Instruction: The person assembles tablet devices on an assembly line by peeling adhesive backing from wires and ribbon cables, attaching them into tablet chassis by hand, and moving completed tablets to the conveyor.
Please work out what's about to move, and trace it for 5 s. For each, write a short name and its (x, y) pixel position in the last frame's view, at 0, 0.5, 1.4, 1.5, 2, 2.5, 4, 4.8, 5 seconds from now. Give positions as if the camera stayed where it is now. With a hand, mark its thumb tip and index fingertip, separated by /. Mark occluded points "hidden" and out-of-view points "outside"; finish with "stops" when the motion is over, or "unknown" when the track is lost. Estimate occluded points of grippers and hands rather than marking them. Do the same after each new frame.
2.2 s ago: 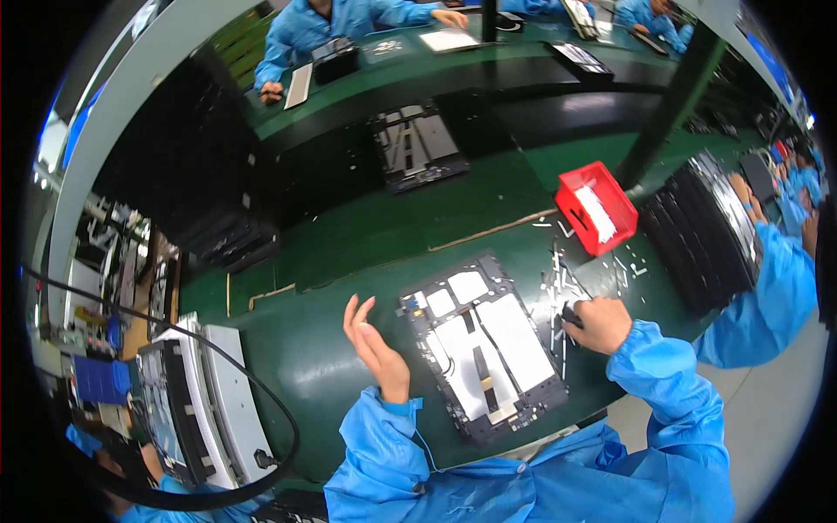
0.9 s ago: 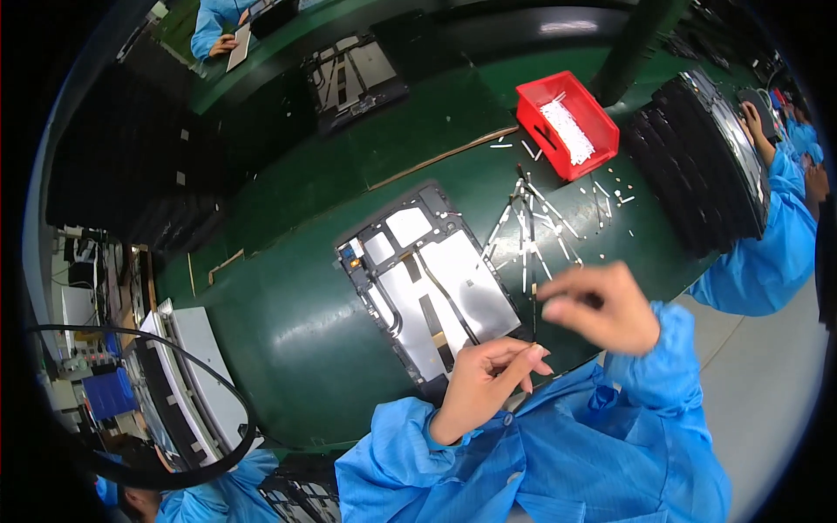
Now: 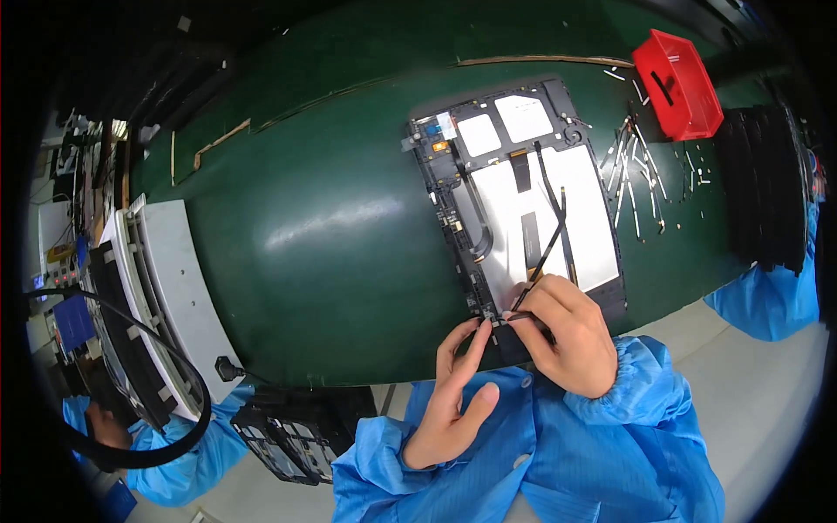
thin black ribbon cable: (549, 247) (532, 240) (505, 254) (501, 251) (460, 383) (482, 357) (503, 299) (500, 275) (502, 273)
small black pry tool: (526, 318) (519, 315) (508, 315) (507, 314) (494, 341) (529, 347) hidden hidden hidden
left hand: (497, 384)/(493, 329) (483, 354)/(495, 350) (482, 324)/(474, 319) (485, 320)/(475, 317) (468, 322)/(464, 320) (478, 358)/(475, 346) (508, 282)/(501, 274) (501, 269)/(498, 263) (502, 269)/(500, 263)
right hand: (518, 321)/(524, 306) (517, 317)/(522, 303) (511, 321)/(514, 308) (510, 321)/(513, 309) (494, 352)/(486, 335) (503, 352)/(505, 333) (581, 302)/(568, 282) (534, 328)/(524, 310) (532, 331)/(521, 310)

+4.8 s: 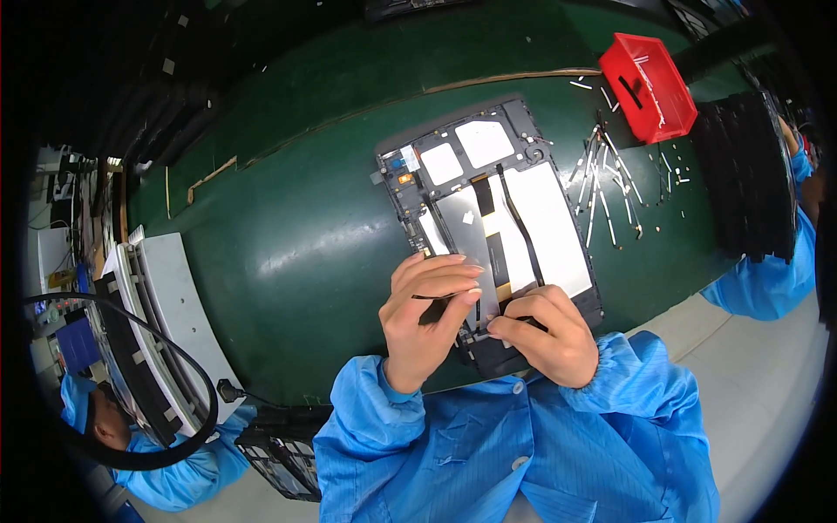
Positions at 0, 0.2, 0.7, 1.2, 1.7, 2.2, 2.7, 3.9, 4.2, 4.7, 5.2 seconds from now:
thin black ribbon cable: (473, 293) (476, 291) (475, 290) (476, 292) (473, 290) (481, 281) (477, 277) stops
left hand: (474, 287)/(470, 283) (475, 287)/(471, 282) (475, 285)/(470, 282) (476, 285)/(471, 281) (474, 281)/(470, 277) (482, 265)/(476, 260) (480, 262)/(477, 257) (478, 265)/(476, 258) (477, 260)/(477, 255) (469, 296)/(450, 255) (493, 294)/(473, 224)

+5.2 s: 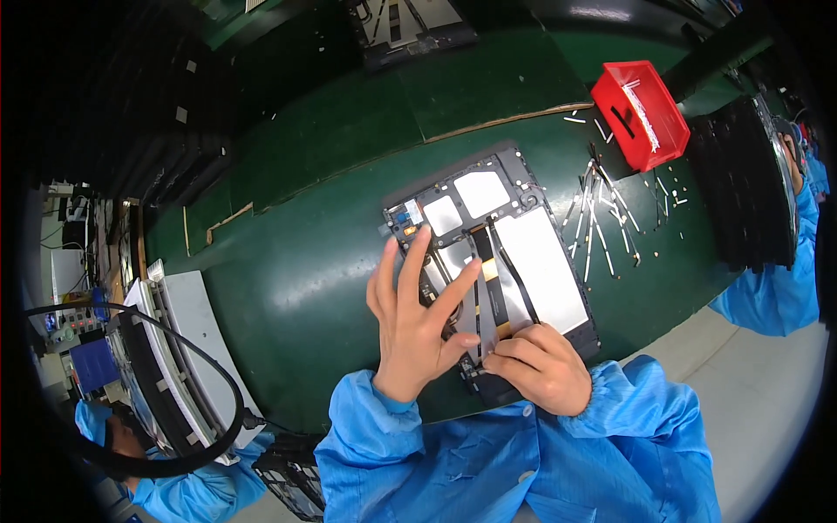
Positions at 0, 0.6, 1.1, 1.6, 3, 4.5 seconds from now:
open tablet chassis with silver plate: (490, 269) (490, 269) (490, 269) (490, 269) (446, 121) outside
thin black ribbon cable: (477, 310) (477, 303) (474, 304) (476, 292) hidden hidden
small black pry tool: hidden hidden hidden hidden (650, 314) (600, 242)
left hand: (492, 331)/(473, 267) (464, 327)/(472, 257) (455, 313)/(463, 254) (464, 289)/(444, 242) (317, 265)/(324, 213) (415, 374)/(408, 355)
right hand: (507, 376)/(492, 358) (472, 388)/(483, 325) (471, 388)/(488, 316) (473, 409)/(485, 344) (620, 322)/(633, 277) (596, 256)/(613, 250)

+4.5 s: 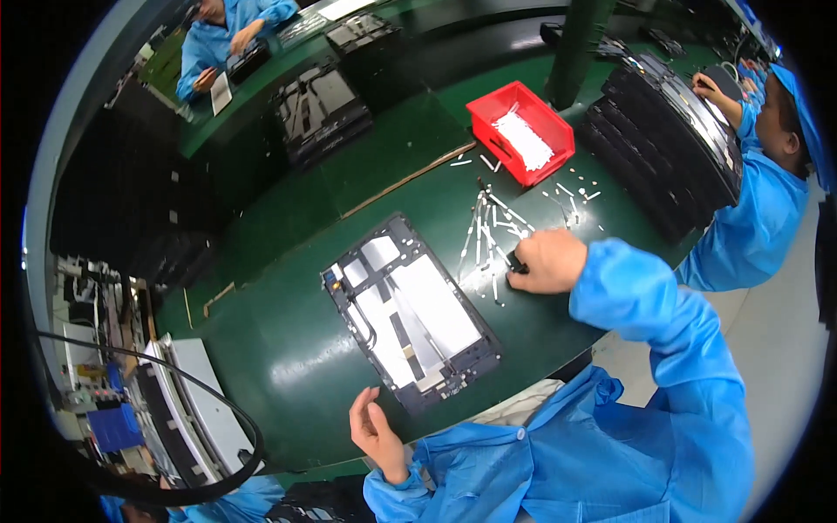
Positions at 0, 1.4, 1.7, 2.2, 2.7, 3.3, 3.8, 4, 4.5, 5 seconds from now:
thin black ribbon cable: hidden (467, 388) (468, 352) (476, 351) (486, 342) (428, 342) (440, 338) (442, 337) (429, 339) (407, 333)
small black pry tool: (517, 263) (489, 406) (472, 376) (461, 379) (460, 381) (421, 389) (424, 377) (424, 376) (417, 379) (418, 381)
left hand: (371, 403)/(365, 389) (435, 429)/(430, 415) (412, 436)/(408, 398) (389, 427)/(400, 395) (373, 421)/(406, 395) (402, 396)/(393, 387) (401, 390)/(384, 376) stops
right hand: (513, 276)/(534, 267) (462, 415)/(459, 408) (437, 379)/(440, 373) (434, 374)/(441, 369) (435, 377)/(441, 372) (421, 390)/(415, 382) (423, 384)/(421, 372) (426, 382)/(420, 371) (420, 385)/(418, 372) (421, 386)/(420, 375)

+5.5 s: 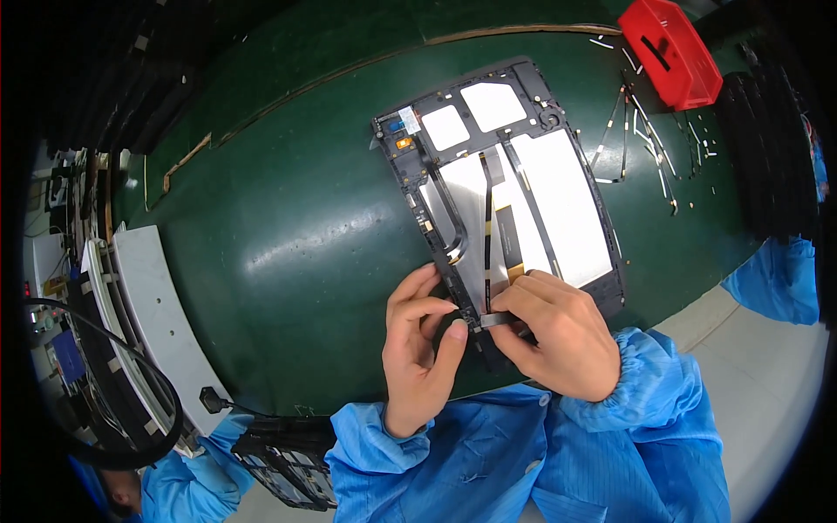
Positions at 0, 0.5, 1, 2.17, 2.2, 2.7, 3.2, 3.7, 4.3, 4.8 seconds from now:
thin black ribbon cable: (488, 235) (498, 228) (511, 232) (533, 230) (533, 230) (501, 242) (484, 240) (482, 240) (467, 331) (494, 343)
small black pry tool: (497, 319) (499, 315) (516, 317) (507, 317) (507, 317) (502, 321) (497, 317) (497, 318) (498, 317) (495, 336)
left hand: (462, 325)/(454, 304) (534, 391)/(523, 357) (584, 420)/(607, 404) (467, 329)/(452, 291) stops
right hand: (501, 328)/(505, 311) (499, 323)/(503, 309) (500, 320)/(508, 308) (502, 327)/(507, 313) (502, 327)/(507, 312) (504, 329)/(504, 315) (498, 324)/(500, 308) (499, 325)/(497, 310) (492, 333)/(488, 325) (476, 341)/(503, 320)

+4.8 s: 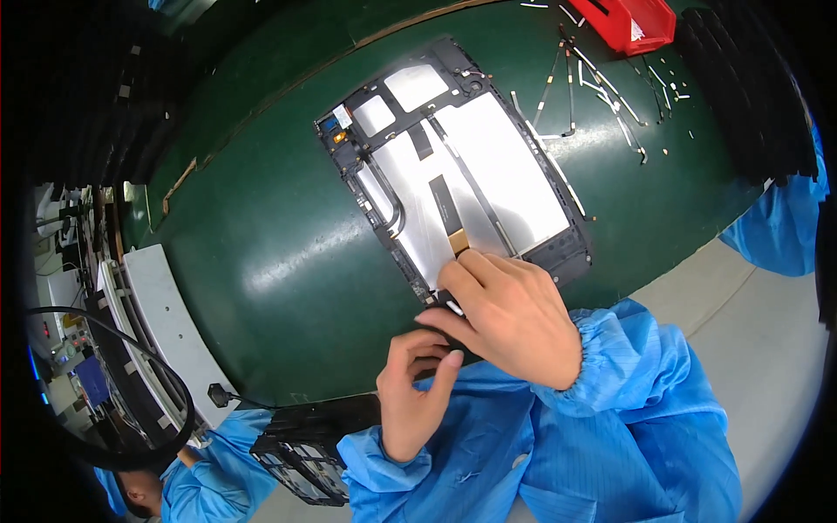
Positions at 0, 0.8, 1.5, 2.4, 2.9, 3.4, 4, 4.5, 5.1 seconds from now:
thin black ribbon cable: (451, 314) (450, 349) (456, 346) (452, 344) (437, 323) (449, 318) (425, 254) (432, 259) (450, 216)
small black pry tool: (451, 307) (448, 306) (449, 303) (473, 321) (491, 323) hidden hidden hidden hidden
left hand: (452, 353)/(437, 335) (550, 421)/(568, 416) (544, 438)/(556, 425) (458, 352)/(435, 335) (437, 335)/(438, 310) (449, 305)/(445, 290) (427, 261)/(420, 247) (427, 262)/(420, 244) (435, 228)/(431, 214)
right hand: (434, 314)/(457, 290) (434, 318)/(454, 300) (431, 315)/(458, 296) (432, 318)/(433, 303) (449, 323)/(431, 303) (668, 62)/(662, 53) (495, 297)/(478, 277) (481, 304)/(459, 282) (481, 312)/(457, 293)

